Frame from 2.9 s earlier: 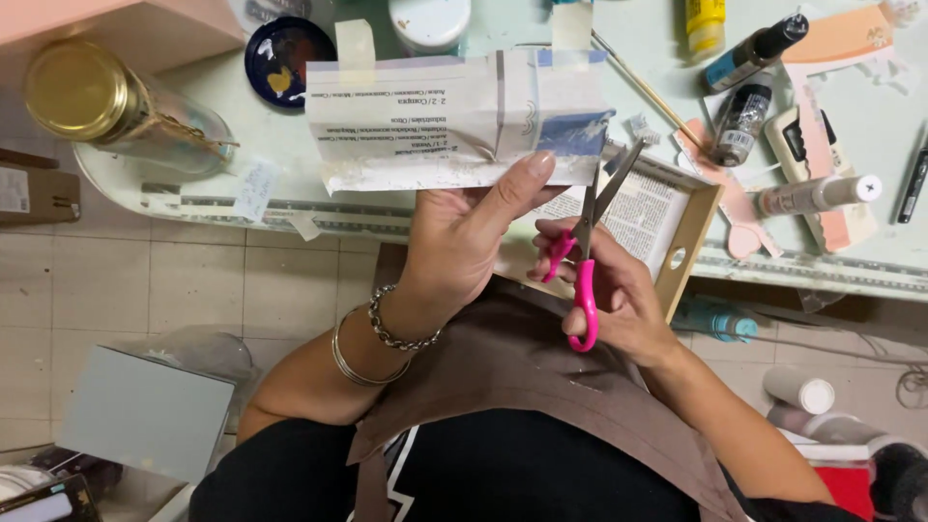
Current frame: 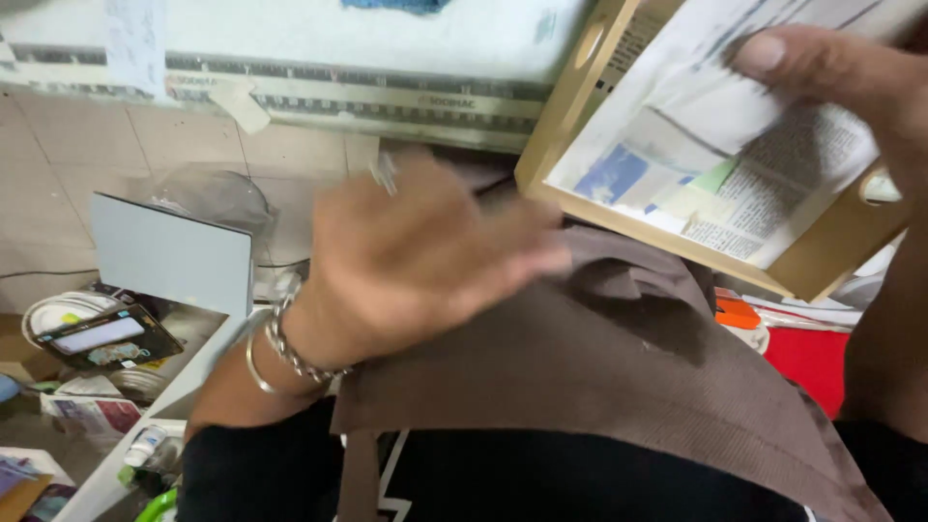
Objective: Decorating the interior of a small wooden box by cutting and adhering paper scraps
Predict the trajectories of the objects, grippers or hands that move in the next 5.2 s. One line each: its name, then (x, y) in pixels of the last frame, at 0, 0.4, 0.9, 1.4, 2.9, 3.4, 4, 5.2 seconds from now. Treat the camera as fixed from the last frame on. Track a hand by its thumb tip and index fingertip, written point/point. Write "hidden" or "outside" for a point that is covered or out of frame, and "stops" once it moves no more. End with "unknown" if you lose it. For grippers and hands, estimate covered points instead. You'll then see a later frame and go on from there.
printed paper scrap with tape tabs: (710, 101) (675, 82) (674, 80) (712, 46) (693, 23) (674, 36) outside (621, 76)
small wooden box lined with newspaper: (732, 130) (709, 125) (713, 118) (769, 57) (862, 21) (861, 29) (839, 26) (703, 26)
left hand: (562, 251)/(541, 213) (569, 296)/(567, 258) (567, 280)/(559, 273) (623, 289)/(591, 140) (691, 268)/(646, 59) (689, 262)/(638, 61) (684, 256)/(603, 95) (530, 187)/(517, 144)
right hand: (739, 48)/(729, 52) (688, 34)/(730, 48) (667, 40)/(733, 31) (659, 36)/outside outside outside (659, 22)/outside (532, 155)/outside

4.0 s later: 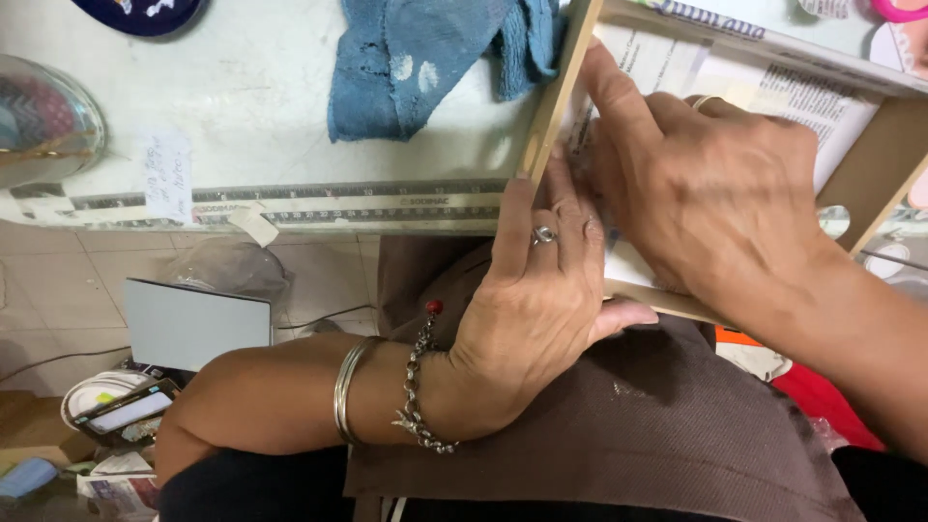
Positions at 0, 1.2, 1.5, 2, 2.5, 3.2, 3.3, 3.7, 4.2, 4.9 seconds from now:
printed paper scrap with tape tabs: (638, 80) (570, 182) (567, 175) (603, 131) (618, 144) (639, 146) (640, 147) (645, 143) (648, 138) (662, 151)
small wooden box lined with newspaper: (718, 160) (632, 172) (622, 162) (636, 153) (685, 166) (686, 170) (675, 170) (701, 168) (694, 165) (675, 172)
left hand: (656, 320)/(557, 198) (505, 282)/(488, 250) (485, 275)/(488, 249) (497, 262)/(519, 262) (535, 255)/(505, 292) (543, 258)/(519, 298) (540, 254)/(514, 304) (538, 256)/(520, 296) (536, 259)/(518, 306) (536, 257)/(520, 305)
right hand: (595, 138)/(600, 51) (506, 249)/(575, 92) (503, 248)/(568, 89) (535, 244)/(566, 187) (733, 112)/(772, 79) (728, 93)/(757, 96) (734, 87)/(758, 100) (729, 88)/(757, 111) (755, 80)/(774, 107) (786, 96)/(783, 113)

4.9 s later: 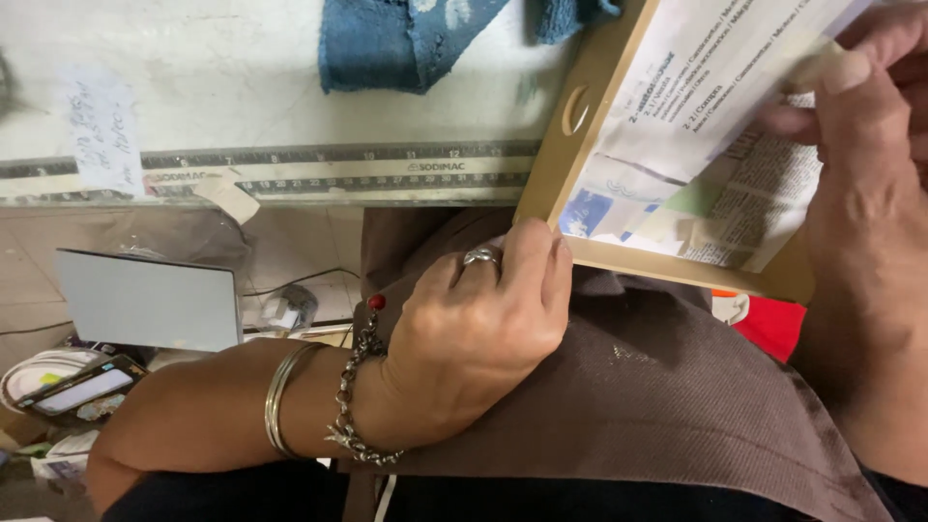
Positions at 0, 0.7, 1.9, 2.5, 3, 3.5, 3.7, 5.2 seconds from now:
printed paper scrap with tape tabs: (689, 109) (654, 117) (670, 106) (662, 128) (675, 99) (670, 98) (672, 97) (628, 145)
small wooden box lined with newspaper: (725, 138) (747, 145) (805, 155) (816, 153) (811, 146) (813, 145) (813, 143) (777, 115)
left hand: (554, 235)/(533, 288) (557, 231)/(556, 235) (559, 185)/(606, 134) (575, 182)/(603, 137) (566, 178)/(601, 132) (568, 185)/(601, 134) (565, 188)/(600, 133) (539, 188)/(589, 121)
right hand: (846, 46)/(837, 66) (725, 80)/(804, 64) (773, 69)/(759, 52) (674, 96)/(655, 34) (747, 25)/(718, 31) (721, 48)/(705, 58) (679, 42)/(786, 71) (730, 85)/(638, 47)

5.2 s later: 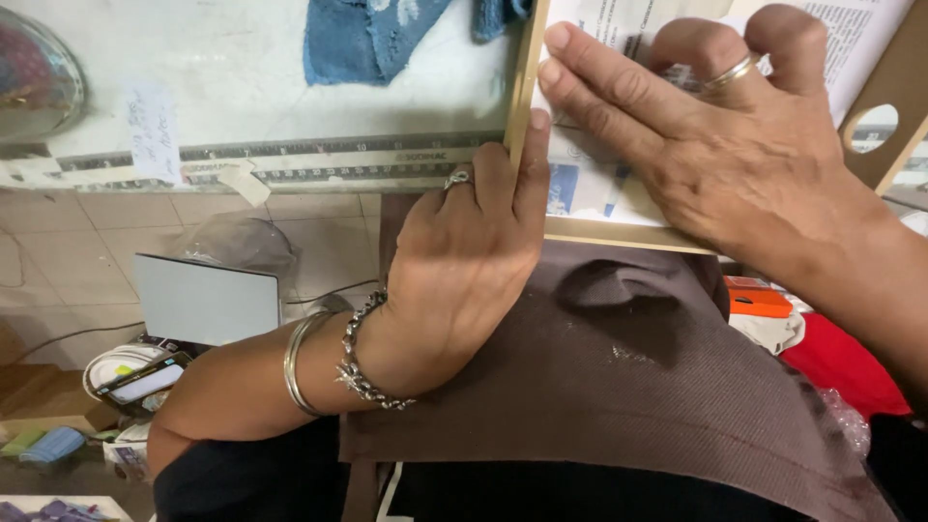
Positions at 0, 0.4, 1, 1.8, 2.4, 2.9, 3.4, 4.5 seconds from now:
printed paper scrap with tape tabs: (587, 138) (557, 136) (586, 62) (606, 32) (626, 85) (616, 52) (622, 60) (579, 37)
small wooden box lined with newspaper: (710, 101) (674, 97) (662, 97) (708, 66) (661, 84) (685, 69) (702, 82) (758, 112)
left hand: (494, 173)/(532, 112) (439, 171)/(499, 152) (473, 163)/(511, 141) (476, 163)/(525, 132) (492, 172)/(516, 157) (488, 164)/(521, 152) (521, 205)/(525, 162) (590, 97)/(536, 121)
right hand: (680, 80)/(593, 50) (558, 171)/(528, 73) (574, 170)/(526, 160) (586, 165)/(538, 171) (684, 108)/(665, 108) (714, 6)/outside outside/(719, 42) (612, 73)/(641, 40)

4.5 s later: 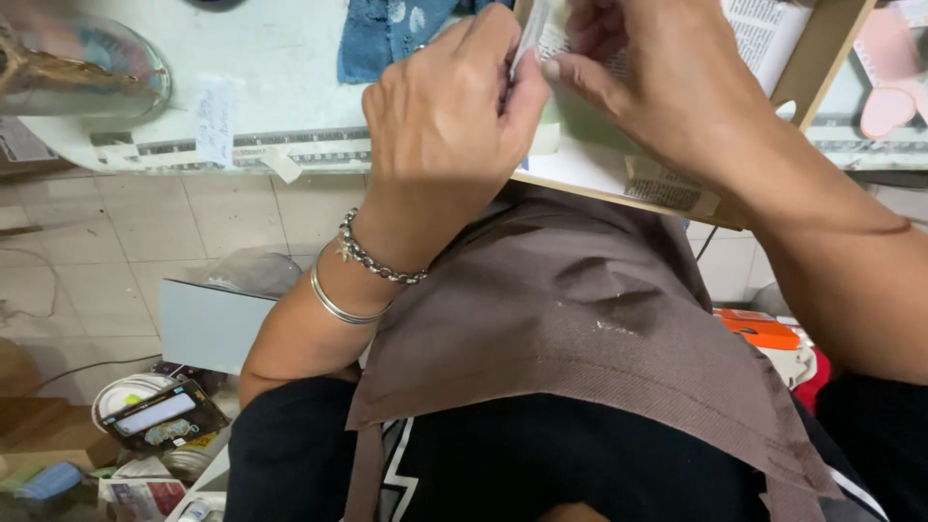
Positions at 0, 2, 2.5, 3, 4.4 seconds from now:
printed paper scrap with tape tabs: (532, 36) outside outside outside outside
left hand: (530, 59)/(493, 76) (610, 25)/outside outside outside outside

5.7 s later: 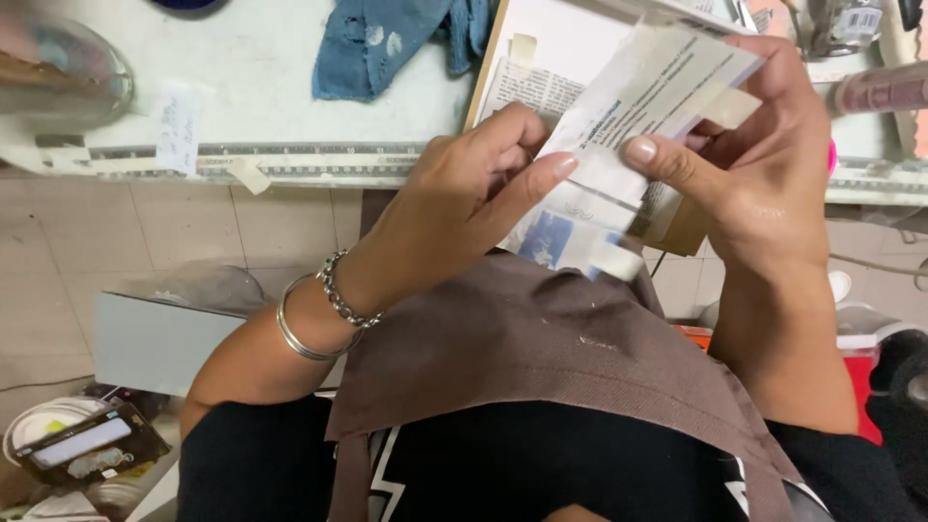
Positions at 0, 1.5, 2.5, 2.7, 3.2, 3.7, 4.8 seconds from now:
printed paper scrap with tape tabs: (631, 145) (623, 233) (767, 262) (777, 271) (782, 275) (770, 274) (577, 147)
pink-handled scissors: (831, 157) (831, 157) (845, 286) (860, 295) (828, 282) (817, 280) hidden
left hand: (562, 170)/(530, 178) (575, 197)/(537, 230) (741, 225)/(690, 245) (765, 235)/(706, 250) (767, 238)/(715, 253) (760, 235)/(700, 248) (518, 143)/(512, 132)
right hand: (629, 146)/(700, 60) (804, 129)/(825, 86) (770, 357)/(729, 277) (776, 355)/(737, 280) (735, 335)/(735, 281) (724, 331)/(733, 282) (592, 154)/(628, 128)

